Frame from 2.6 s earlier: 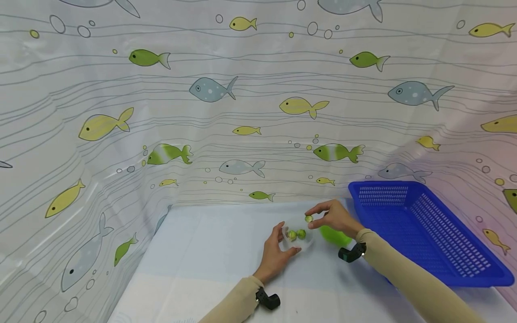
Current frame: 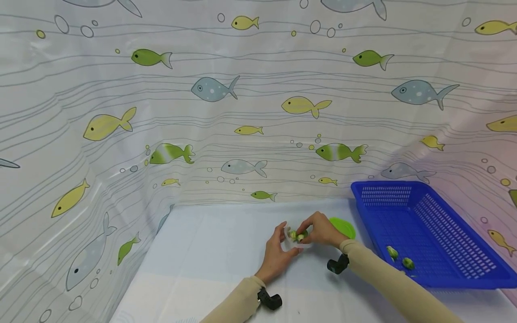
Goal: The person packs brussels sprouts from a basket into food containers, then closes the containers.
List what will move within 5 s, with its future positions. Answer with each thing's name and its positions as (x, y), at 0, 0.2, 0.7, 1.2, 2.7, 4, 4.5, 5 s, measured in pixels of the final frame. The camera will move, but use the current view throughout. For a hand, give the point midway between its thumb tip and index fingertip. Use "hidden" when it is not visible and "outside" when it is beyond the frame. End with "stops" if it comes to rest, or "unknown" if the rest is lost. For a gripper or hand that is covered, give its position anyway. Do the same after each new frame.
right hand: (295, 240) (295, 240) (293, 241) (293, 241) (305, 230) (367, 217) (377, 240) (376, 245)

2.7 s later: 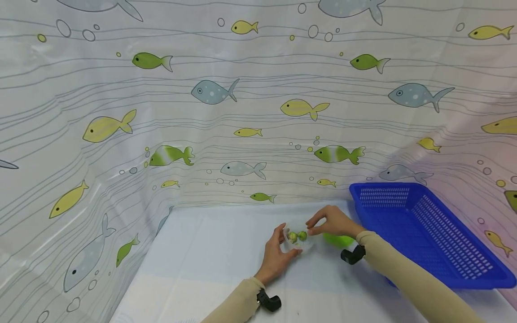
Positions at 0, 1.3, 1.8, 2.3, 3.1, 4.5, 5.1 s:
right hand: (304, 232) (366, 218) (375, 241) (375, 245) (377, 247) (373, 223) (368, 215)

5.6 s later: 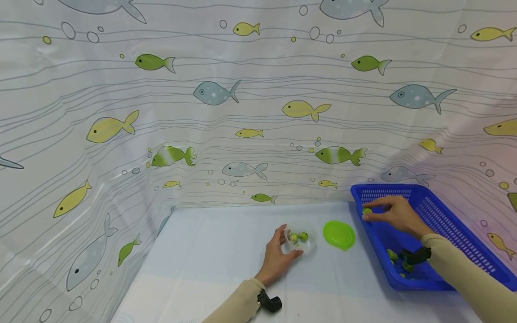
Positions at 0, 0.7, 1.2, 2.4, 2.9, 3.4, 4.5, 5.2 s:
small green brussels sprout: (367, 212) (346, 214) (332, 218) (305, 230) (303, 235) (302, 238) stops
right hand: (360, 213) (340, 216) (325, 221) (299, 232) (297, 237) stops

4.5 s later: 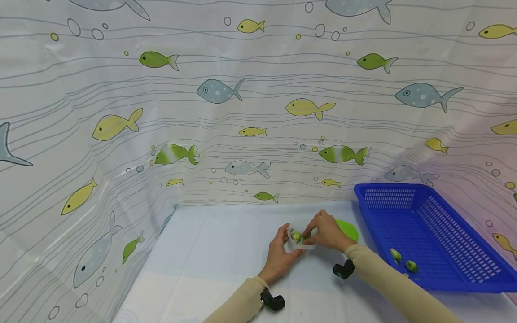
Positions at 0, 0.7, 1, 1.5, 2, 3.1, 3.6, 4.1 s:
right hand: (299, 242) (301, 239) (311, 229) (336, 218) (366, 220) (392, 254) stops

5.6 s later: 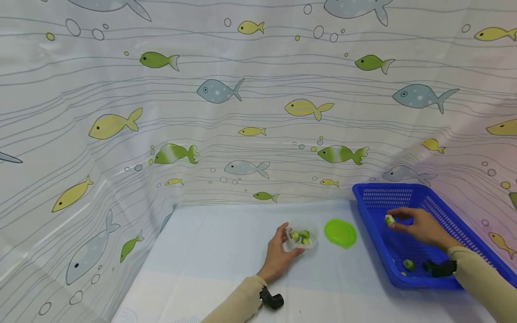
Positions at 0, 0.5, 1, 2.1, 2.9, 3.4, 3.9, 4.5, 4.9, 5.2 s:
oblong green and white brussels sprout: (389, 221) (388, 210) (374, 207) (335, 216) (312, 224) (304, 231) (301, 235) (299, 236) stops
right hand: (384, 221) (383, 211) (370, 207) (332, 215) (307, 225) (299, 231) (295, 237) (293, 239) stops

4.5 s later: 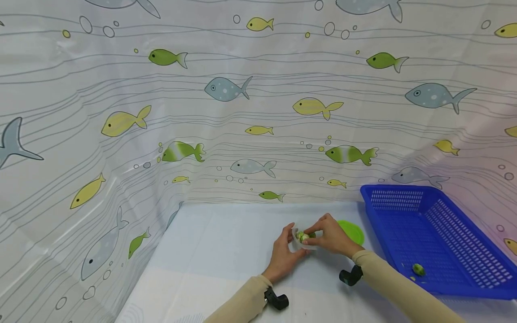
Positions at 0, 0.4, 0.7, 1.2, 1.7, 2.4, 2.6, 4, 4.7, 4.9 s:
right hand: (299, 240) (298, 241) (298, 239) (299, 241) (301, 239) (341, 222) (351, 219) (397, 256) (399, 264) (398, 266)

